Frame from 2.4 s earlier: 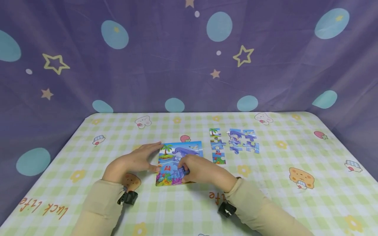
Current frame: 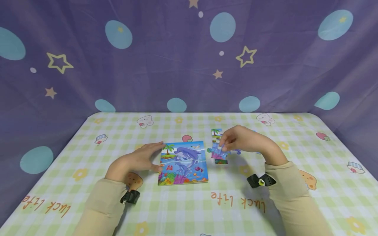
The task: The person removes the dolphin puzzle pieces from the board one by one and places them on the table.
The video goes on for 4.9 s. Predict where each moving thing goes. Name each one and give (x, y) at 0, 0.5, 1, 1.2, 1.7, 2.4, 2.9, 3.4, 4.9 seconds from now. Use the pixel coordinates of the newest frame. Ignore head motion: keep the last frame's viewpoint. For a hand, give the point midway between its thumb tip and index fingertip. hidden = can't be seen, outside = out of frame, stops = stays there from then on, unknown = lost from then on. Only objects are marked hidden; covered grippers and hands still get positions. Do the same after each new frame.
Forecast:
puzzle piece with pink coral: (218, 152) (228, 152) (238, 150) (238, 152) (236, 158) stops
right hand: (217, 150) (228, 148) (236, 147) (236, 149) (233, 153) (234, 153) (219, 152) (200, 158) (190, 169)

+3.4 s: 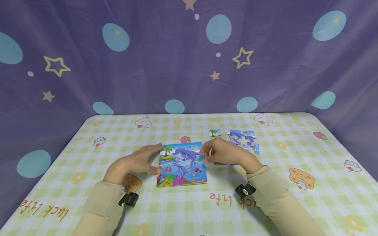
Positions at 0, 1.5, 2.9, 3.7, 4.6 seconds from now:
blue corner puzzle piece with red fish: (198, 175) (198, 173) (215, 168) (235, 160) hidden
right hand: (198, 159) (189, 171) (211, 163) (231, 153) unknown

